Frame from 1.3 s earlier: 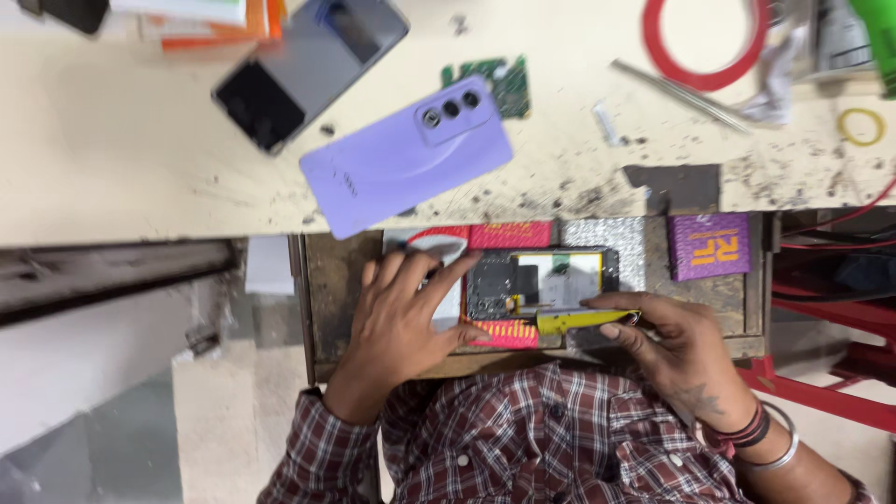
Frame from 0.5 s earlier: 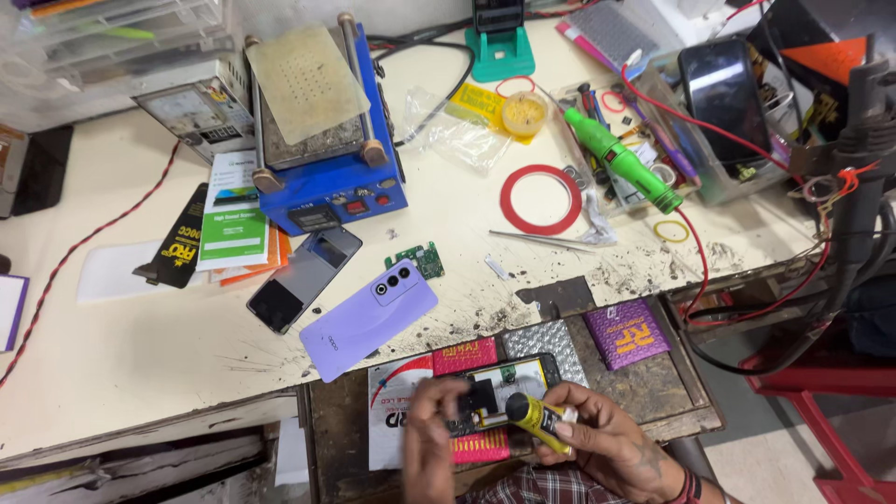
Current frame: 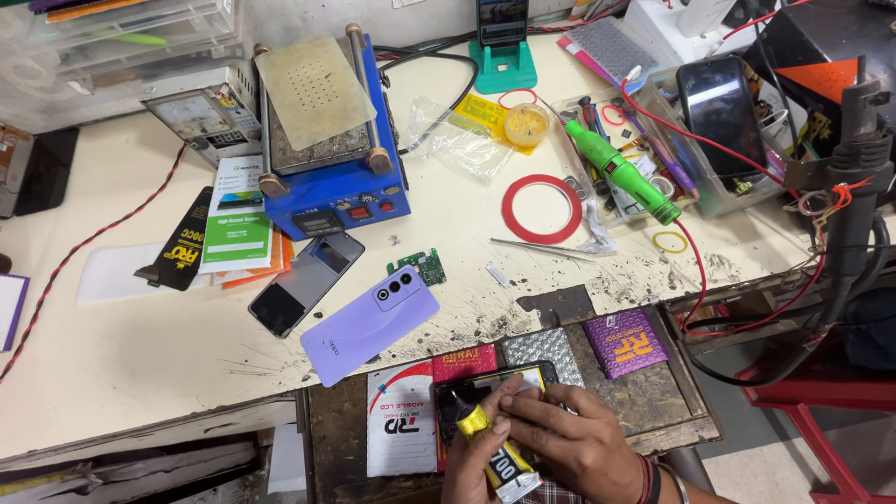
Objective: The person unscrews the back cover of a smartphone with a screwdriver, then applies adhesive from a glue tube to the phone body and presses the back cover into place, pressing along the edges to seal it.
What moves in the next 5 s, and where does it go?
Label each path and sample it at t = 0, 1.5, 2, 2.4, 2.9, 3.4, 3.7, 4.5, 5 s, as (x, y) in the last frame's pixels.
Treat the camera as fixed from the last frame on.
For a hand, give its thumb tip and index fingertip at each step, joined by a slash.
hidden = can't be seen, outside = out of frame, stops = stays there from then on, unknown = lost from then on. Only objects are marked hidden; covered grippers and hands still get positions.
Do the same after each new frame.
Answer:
yellow T-7000 glue tube: (496, 451) (517, 417) (517, 419) (517, 420) (520, 421) (534, 431) (495, 430) (539, 220) (539, 220)
purple phone back cover: (370, 325) (370, 325) (370, 325) (370, 325) (370, 325) (370, 325) (370, 325) (383, 323) (517, 361)
small black glue cap: (458, 400) (558, 405) (557, 407) (561, 406) (561, 407) (555, 426) (474, 412) (523, 155) (523, 155)
left hand: (497, 424)/(512, 385) (553, 410)/(525, 410) (549, 410)/(533, 396) (550, 413)/(538, 398) (547, 411)/(521, 412) (550, 431)/(527, 423) (529, 420)/(530, 384) (378, 365)/(356, 319) (458, 385)/(469, 408)
right hand: (522, 441)/(507, 416) (564, 401)/(560, 383) (560, 402)/(557, 385) (565, 401)/(562, 387) (569, 410)/(557, 388) (562, 420)/(585, 406) (540, 446)/(536, 416) (607, 264)/(623, 227) (582, 428)/(557, 348)

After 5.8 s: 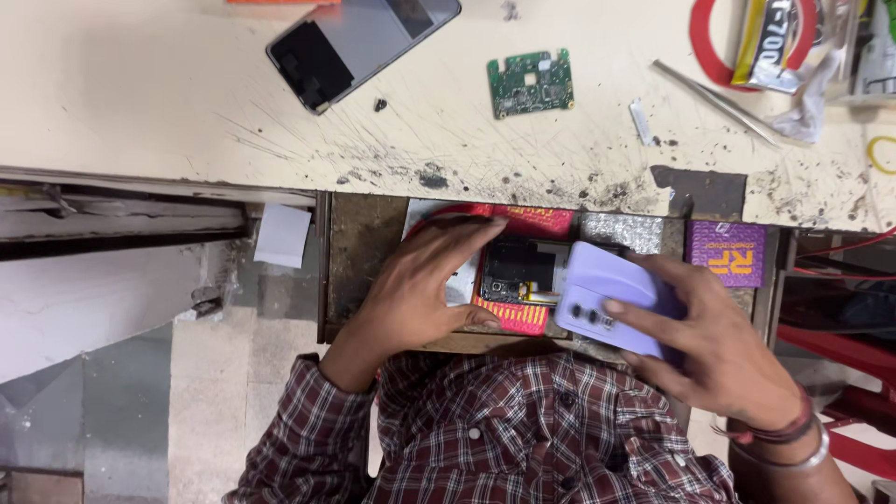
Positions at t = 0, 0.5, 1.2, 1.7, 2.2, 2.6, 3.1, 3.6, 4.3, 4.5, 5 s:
purple phone back cover: (623, 301) (547, 269) (541, 270) (539, 268) (537, 268) (536, 269) (541, 266) (538, 267) (556, 271) (572, 271) (580, 289)
black smartphone body: (539, 276) (547, 275) (541, 277) (540, 276) (538, 276) (536, 275) (538, 271) (535, 270) (549, 285) (560, 287) (570, 294)
left hand: (494, 329)/(498, 222) (488, 325)/(504, 223) (489, 316)/(503, 233) (497, 314)/(508, 239) (501, 309)/(514, 245) (498, 307)/(512, 241) (496, 302)/(507, 239) (489, 286)/(508, 239) (524, 291)/(519, 253) (518, 283)/(513, 260) (533, 309)/(538, 285)
right hand: (633, 359)/(611, 305) (574, 322)/(528, 298) (570, 324)/(520, 298) (566, 325)/(521, 295) (556, 328)/(515, 296) (548, 322)/(520, 283) (543, 312)/(547, 237) (549, 310)/(551, 236) (586, 313)/(589, 286) (590, 311)/(596, 282) (620, 315)/(641, 286)

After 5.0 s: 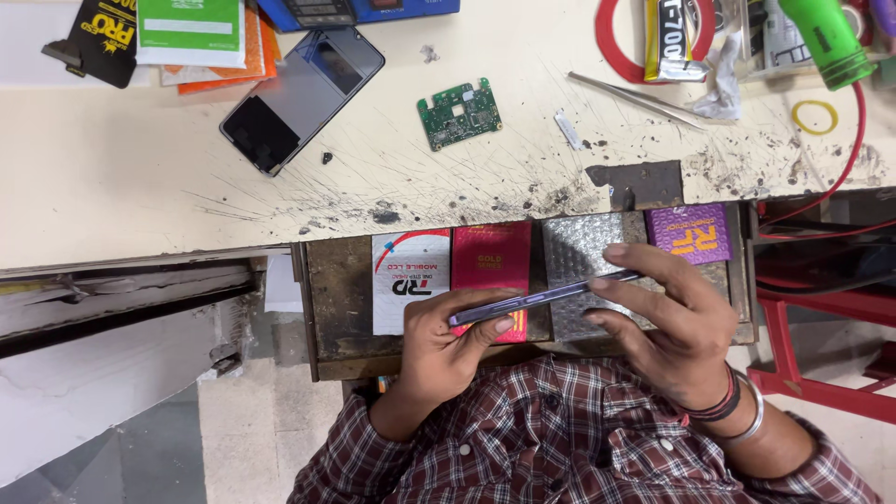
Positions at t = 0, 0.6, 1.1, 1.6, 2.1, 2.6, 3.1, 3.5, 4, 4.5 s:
purple phone back cover: (539, 294) (539, 302) (537, 303) (533, 294) (527, 276) (524, 276) (523, 272) (531, 268) stops
black smartphone body: (539, 300) (539, 306) (536, 307) (533, 301) (526, 284) (523, 284) (522, 280) (531, 273) stops
left hand: (508, 319)/(509, 295) (503, 323)/(503, 299) (504, 324)/(502, 299) (502, 315)/(503, 294) (495, 294)/(494, 277) (487, 291)/(488, 276) (497, 284)/(466, 258) (530, 297)/(534, 282) (531, 299)/(541, 281) (542, 301)/(534, 282)
right hand: (590, 312)/(601, 281) (616, 301)/(616, 292) (609, 303)/(613, 292) (609, 296)/(608, 287) (596, 292)/(591, 280) (598, 292)/(596, 283) (600, 288)/(593, 280) stops

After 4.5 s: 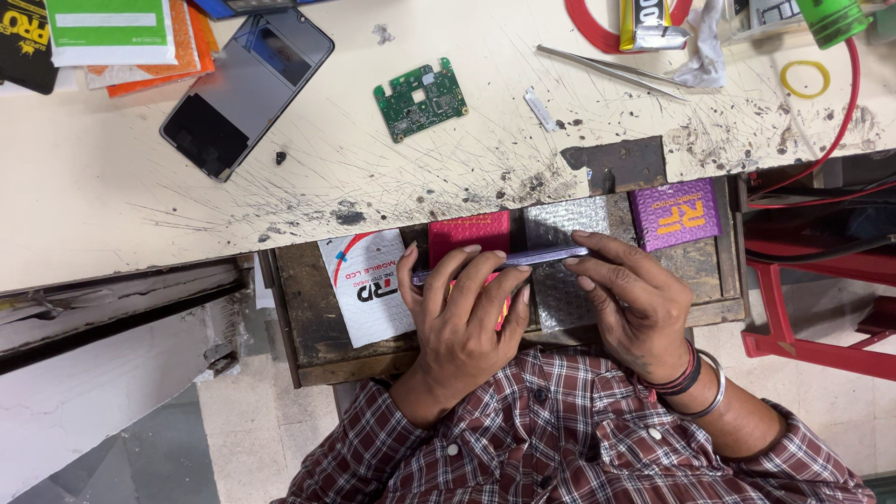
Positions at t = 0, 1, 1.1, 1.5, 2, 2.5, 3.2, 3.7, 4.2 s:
yellow T-7000 glue tube: (648, 24) (648, 24) (648, 24) (648, 24) (648, 24) (648, 24) (648, 24) outside outside
purple phone back cover: (511, 256) (517, 255) (517, 256) (511, 256) (509, 256) (509, 257) (514, 255) (511, 241) (515, 234)
black smartphone body: (511, 262) (517, 259) (517, 260) (511, 261) (509, 262) (509, 261) (514, 258) (511, 244) (515, 237)
left hand: (525, 291)/(516, 272) (531, 284)/(513, 267) (532, 283)/(513, 267) (518, 291)/(512, 270) (505, 290)/(508, 271) (517, 288)/(505, 269) (518, 278)/(505, 263) (516, 268)/(504, 253) (516, 257)/(504, 248)
right hand: (581, 272)/(573, 261) (559, 286)/(554, 264) (559, 287)/(554, 264) (560, 285)/(553, 264) (560, 285)/(553, 264) (560, 283)/(555, 265) (658, 230)/(656, 195) outside outside

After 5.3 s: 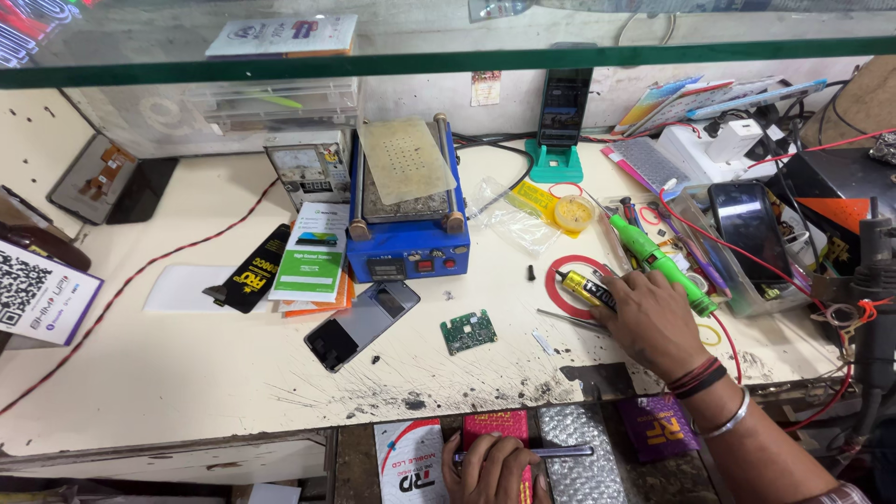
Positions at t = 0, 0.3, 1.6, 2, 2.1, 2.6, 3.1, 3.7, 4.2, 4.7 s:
yellow T-7000 glue tube: (591, 291) (595, 292) (672, 422) (673, 431) (682, 455) (676, 459) (621, 462) (617, 476) stops
right hand: (591, 311)/(606, 279) (591, 320)/(605, 288) (717, 419)/(696, 410) (716, 424)/(698, 412) (712, 435)/(697, 437) (697, 429)/(675, 439) (654, 481)/(644, 459) (658, 491)/(643, 476) stops

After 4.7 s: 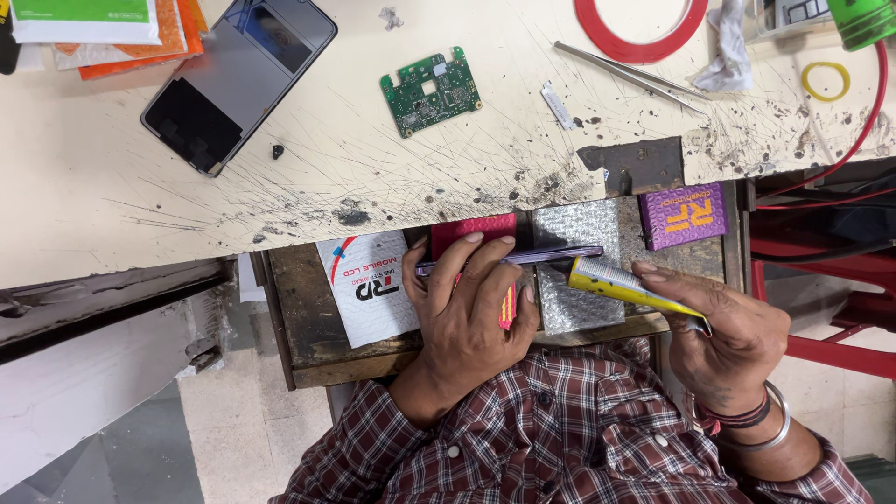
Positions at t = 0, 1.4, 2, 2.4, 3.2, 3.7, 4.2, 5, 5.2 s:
yellow T-7000 glue tube: (627, 288) (648, 293) (658, 293) (751, 255) (623, 86) stops
purple phone back cover: (517, 255) (516, 255) (516, 256) (515, 256) (525, 253) (512, 250) (494, 266) (481, 242) (490, 239)
black smartphone body: (517, 259) (516, 260) (516, 260) (515, 260) (525, 257) (512, 254) (478, 296) (459, 273) (467, 276)
silver bubble wrap pouch: (578, 266) (578, 266) (578, 266) (578, 266) (578, 266) (578, 266) (543, 250) (551, 242) (551, 242)
left hand: (527, 285)/(513, 268) (523, 285)/(508, 270) (522, 286)/(507, 269) (522, 286)/(508, 269) (499, 262)/(504, 238) (480, 260)/(489, 238) (531, 316)/(531, 274) (502, 297)/(499, 272) (518, 303)/(516, 278)
right hand: (665, 290)/(655, 276) (693, 301)/(679, 283) (696, 299)/(690, 288) (771, 266)/(762, 248) (655, 206)/(682, 158) (566, 259)/(568, 235) (565, 296)/(562, 274) (549, 335)/(542, 274) (538, 334)/(526, 261)

